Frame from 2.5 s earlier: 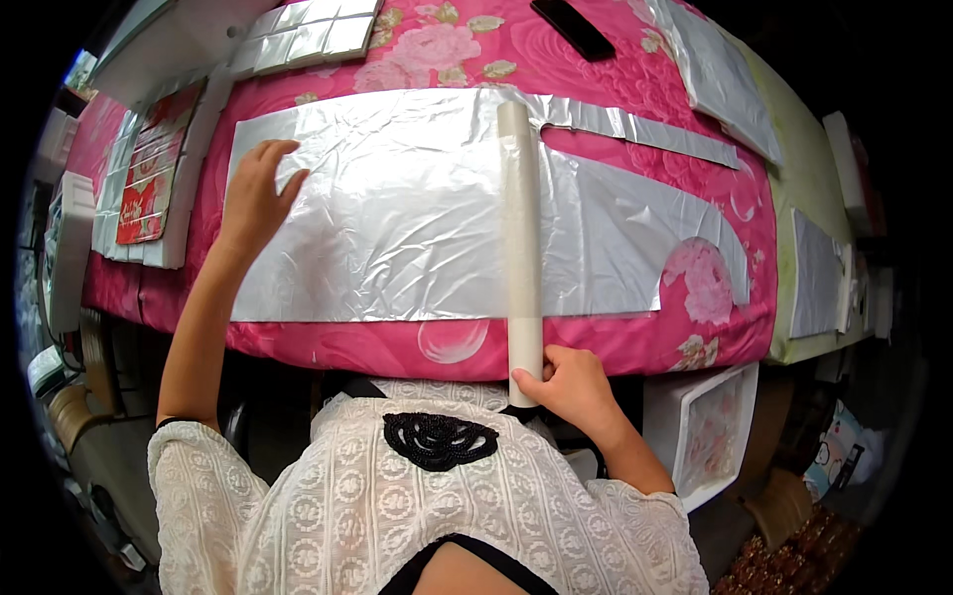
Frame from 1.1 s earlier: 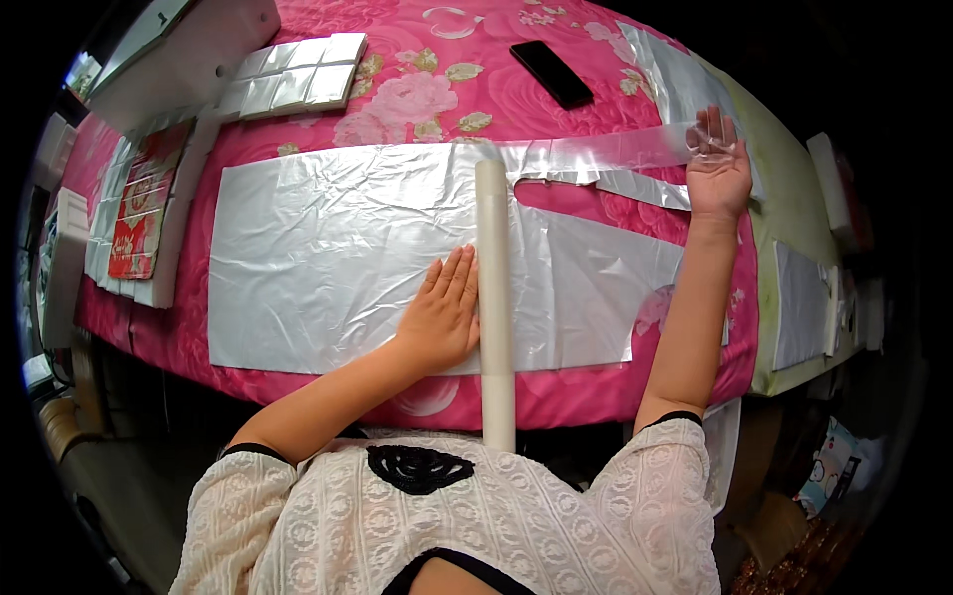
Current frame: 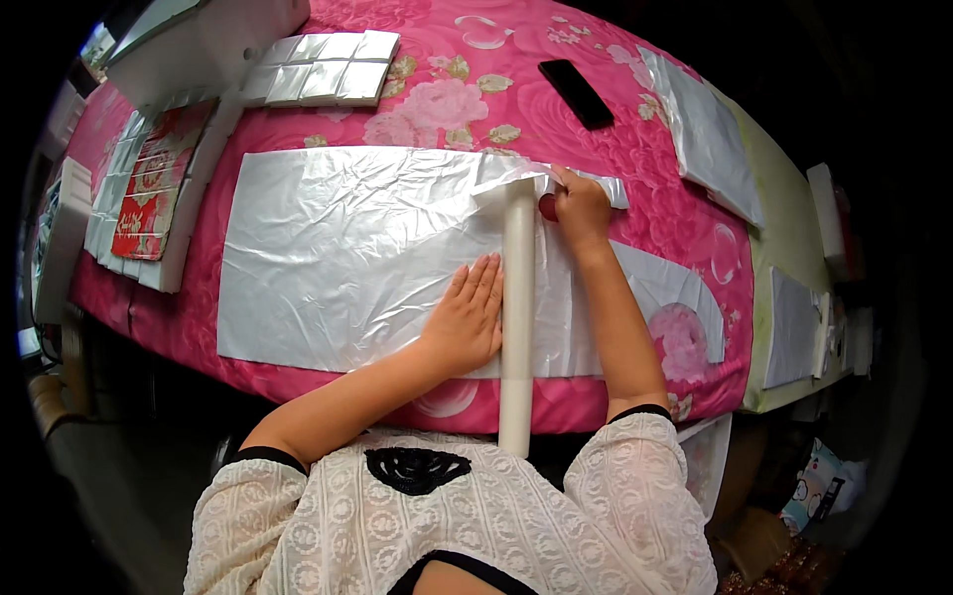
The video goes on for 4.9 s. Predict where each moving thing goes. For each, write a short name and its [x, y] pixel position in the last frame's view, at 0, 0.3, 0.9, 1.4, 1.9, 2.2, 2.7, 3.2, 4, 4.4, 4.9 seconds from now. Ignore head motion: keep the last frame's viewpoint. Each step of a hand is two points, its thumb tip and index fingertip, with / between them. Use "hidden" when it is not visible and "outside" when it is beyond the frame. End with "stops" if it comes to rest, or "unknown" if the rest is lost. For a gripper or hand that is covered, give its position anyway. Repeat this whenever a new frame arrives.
white plastic pipe: [518, 308] [518, 308] [441, 295] [289, 293] [260, 308] [307, 300] [350, 294] [337, 366] [332, 415] [394, 353] [405, 298]
thin translucent plastic apron: [420, 260] [417, 261] [376, 275] [282, 272] [248, 281] [296, 270] [354, 265] [350, 321] [469, 242] [428, 261] [415, 261]
left hand: [496, 323]/[497, 271] [495, 325]/[494, 270] [357, 312]/[339, 251] [283, 399]/[249, 360] [240, 437]/[277, 388] [306, 430]/[338, 402] [320, 363]/[349, 359] [310, 445]/[342, 435] [294, 469]/[321, 464] [337, 392]/[337, 354] [406, 414]/[416, 344]
right hand: [563, 187]/[562, 163] [664, 212]/[696, 196] [387, 376]/[358, 329] [280, 312]/[262, 278] [234, 241]/[250, 220] [279, 238]/[285, 206] [315, 293]/[337, 277] [415, 197]/[414, 199] [537, 155]/[538, 162] [473, 164]/[475, 168] [457, 151]/[461, 153]

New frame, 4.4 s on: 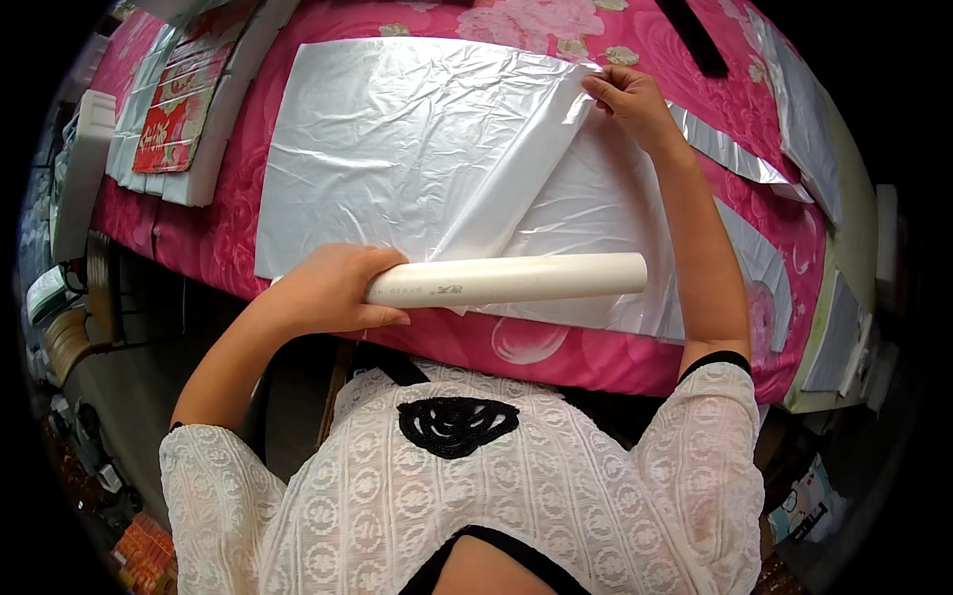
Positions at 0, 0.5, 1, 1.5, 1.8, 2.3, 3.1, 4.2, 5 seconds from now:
white plastic pipe: [469, 281] [490, 219] [550, 168] [510, 250] [508, 102] [505, 77] stops
thin translucent plastic apron: [517, 178] [508, 178] [492, 203] [493, 212] [494, 209] [487, 225] [491, 244] [497, 187] [493, 246]
left hand: [399, 324]/[402, 277] [475, 354]/[498, 273] [501, 370]/[509, 287] [496, 377]/[511, 298] [487, 377]/[511, 313] [456, 369]/[473, 347] [458, 290]/[479, 254] [486, 255]/[492, 208] [468, 308]/[488, 262]
right hand: [583, 80]/[583, 85] [566, 62]/[566, 65] [578, 194]/[574, 149] [548, 268]/[522, 229] [528, 116]/[511, 82] [537, 274]/[493, 250] [518, 268]/[505, 250] [515, 228]/[506, 175] [522, 271]/[509, 253]

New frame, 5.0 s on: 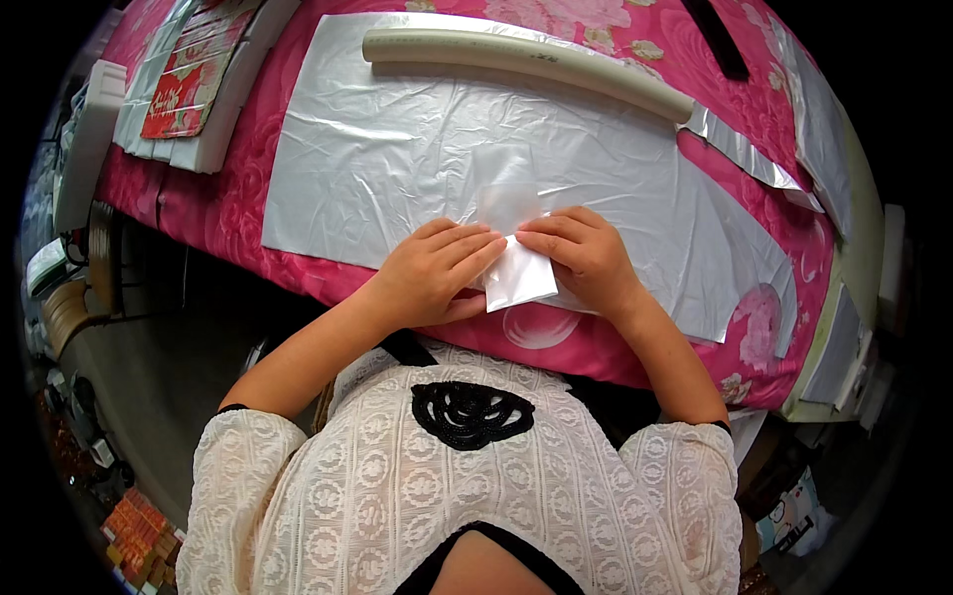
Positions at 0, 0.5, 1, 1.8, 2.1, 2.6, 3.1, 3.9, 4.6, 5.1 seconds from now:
white plastic pipe: [535, 59] [535, 59] [535, 59] [535, 59] [535, 59] [535, 59] [528, 74] [626, 215] [664, 236] [626, 226]
thin translucent plastic apron: [511, 228] [501, 184] [508, 186] [492, 177] [378, 315] [528, 19] [592, 2] stops
thin translucent plastic apron: [558, 171] [558, 171] [558, 171] [558, 171] [558, 171] [558, 171] [558, 171] [640, 223] [697, 224] [536, 164]
left hand: [481, 290]/[505, 243] [484, 204]/[454, 149] [543, 242]/[511, 142] [418, 317]/[431, 317] [390, 324]/[402, 322] [382, 279]/[379, 233] [413, 278]/[426, 240] [610, 310]/[644, 232] [608, 261]/[602, 258] [386, 139]/[388, 137]
right hand: [538, 255]/[527, 236] [529, 191]/[537, 203] [533, 196]/[535, 210] [446, 203]/[453, 140] [350, 344]/[331, 285] [552, 32]/[550, 31] [618, 112]/[632, 86] [764, 275]/[778, 262] [552, 366]/[558, 286] [576, 360]/[605, 361]

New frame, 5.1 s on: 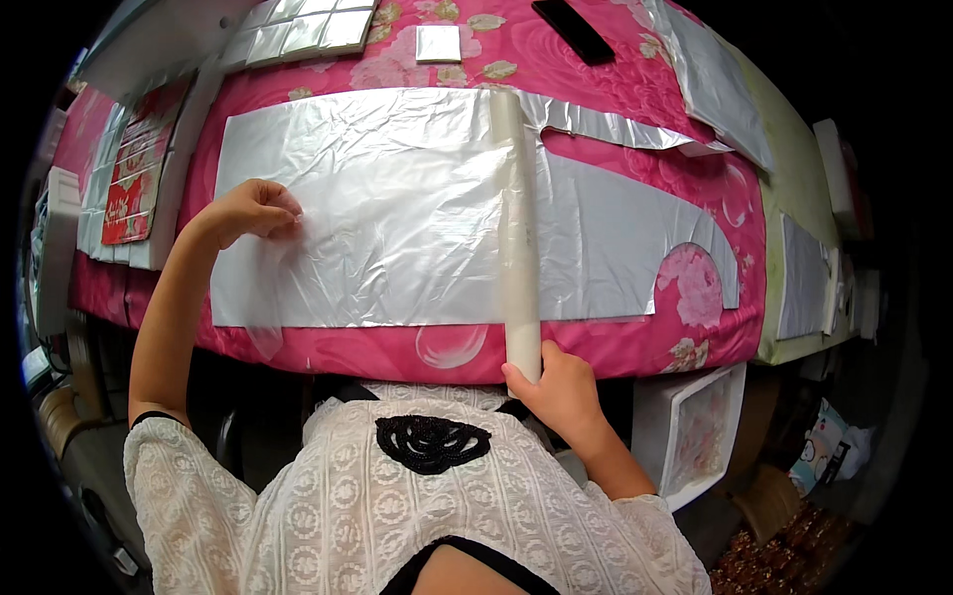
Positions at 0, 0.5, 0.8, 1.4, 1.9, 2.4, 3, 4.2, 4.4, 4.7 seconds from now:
white plastic pipe: [517, 235] [533, 249] [527, 247] [524, 242] [524, 242] [524, 242] [532, 247] [284, 257] [246, 249] [245, 268]
thin translucent plastic apron: [417, 205] [431, 215] [430, 210] [434, 197] [438, 191] [415, 186] [387, 207] [264, 232] [243, 226] [219, 241]
left hand: [292, 217]/[295, 215] [381, 196]/[405, 159] [500, 259]/[505, 201] [496, 267]/[497, 204] [495, 267]/[498, 203] [504, 262]/[500, 204] [514, 266]/[513, 209] [248, 374]/[235, 337] [275, 364]/[234, 331] [250, 403]/[275, 354]
right hand: [504, 370]/[538, 365] [519, 377]/[548, 372] [513, 381]/[543, 376] [558, 105]/[540, 108] [770, 138]/[762, 123] [255, 187]/[247, 175] [479, 246]/[465, 201] [250, 276]/[239, 251] [203, 252]/[194, 223] [205, 220]/[227, 179]

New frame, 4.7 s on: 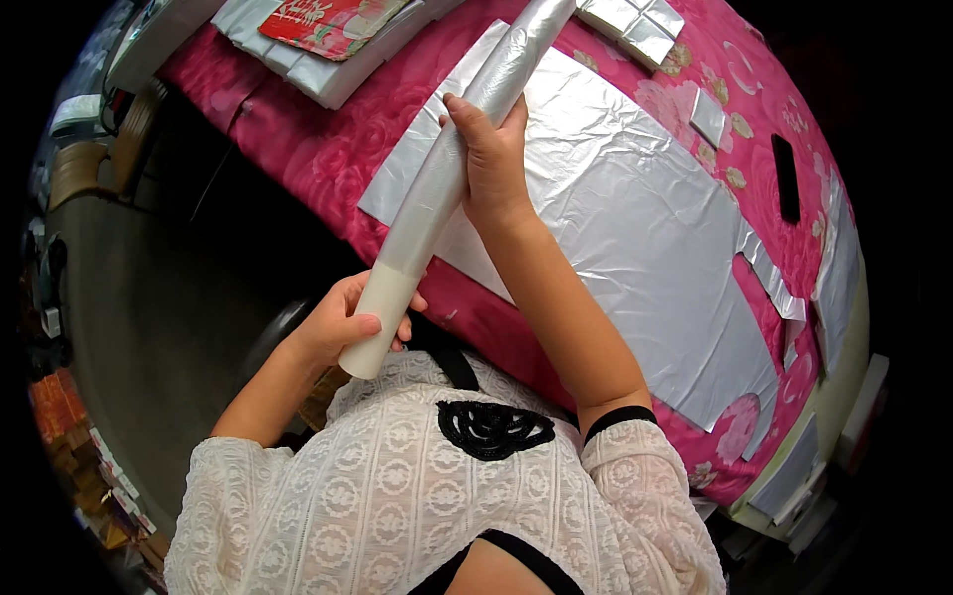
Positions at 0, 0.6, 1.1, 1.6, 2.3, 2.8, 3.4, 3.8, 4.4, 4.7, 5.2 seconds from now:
white plastic pipe: [447, 176] [541, 209] [555, 215] [500, 272] [484, 294] [494, 338] [606, 272] [606, 272] [680, 274] [621, 232] [661, 166]
thin translucent plastic apron: [466, 137] [575, 172] [595, 180] [548, 243] [545, 263] [647, 268] [624, 238] [613, 242] [611, 253] [597, 259] [596, 273]
left hand: [377, 323]/[417, 278] [510, 345]/[520, 305] [500, 314]/[525, 281] [435, 335]/[453, 329] [427, 348]/[432, 336] [391, 363]/[409, 340] [538, 374]/[584, 321] [535, 392]/[582, 324] [527, 384]/[585, 328] [522, 388]/[577, 344] [507, 371]/[527, 363]
right hand: [452, 99]/[481, 76] [594, 128]/[569, 99] [563, 171]/[567, 156] [653, 164]/[649, 159] [648, 203]/[646, 213] [738, 223]/[732, 223] [682, 179]/[678, 181] [634, 272]/[643, 234] [679, 312]/[699, 276] [634, 254]/[637, 216] [626, 293]/[618, 251]

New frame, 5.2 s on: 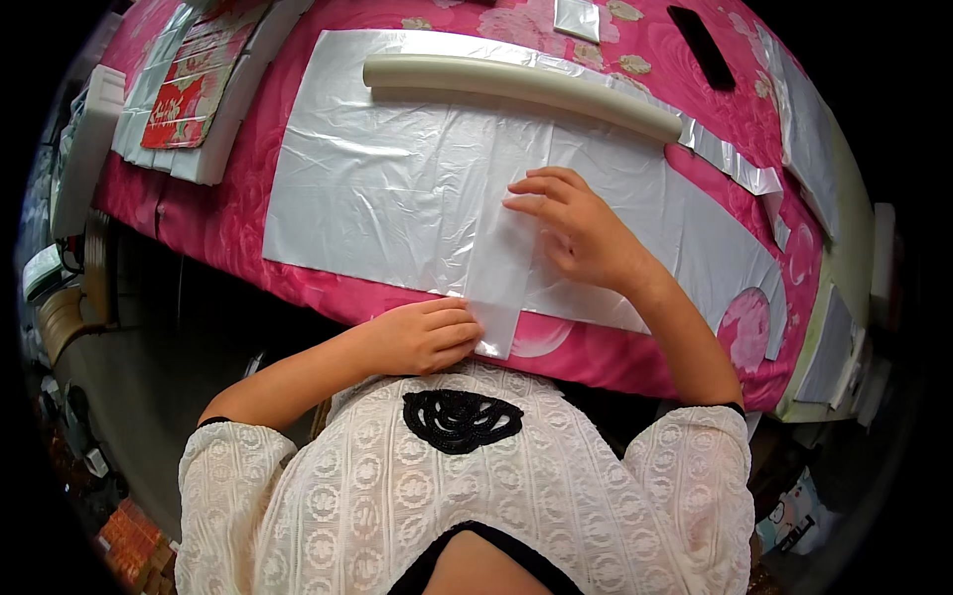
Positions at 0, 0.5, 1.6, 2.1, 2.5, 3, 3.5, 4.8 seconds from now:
thin translucent plastic apron: [503, 226] [506, 234] [516, 182] [526, 179] [510, 253] [509, 215] [513, 212] [411, 331]
left hand: [455, 356]/[472, 341] [473, 318]/[497, 254] [501, 278]/[513, 215] [489, 242]/[490, 237] [473, 320]/[505, 272] [484, 235]/[468, 174] [539, 265]/[519, 174] [390, 344]/[392, 326]
right hand: [546, 233]/[513, 195] [526, 263]/[512, 238] [535, 223]/[534, 171] [559, 214]/[532, 189] [533, 280]/[522, 267] [533, 227]/[538, 232] [531, 221]/[542, 237] [414, 315]/[418, 308]

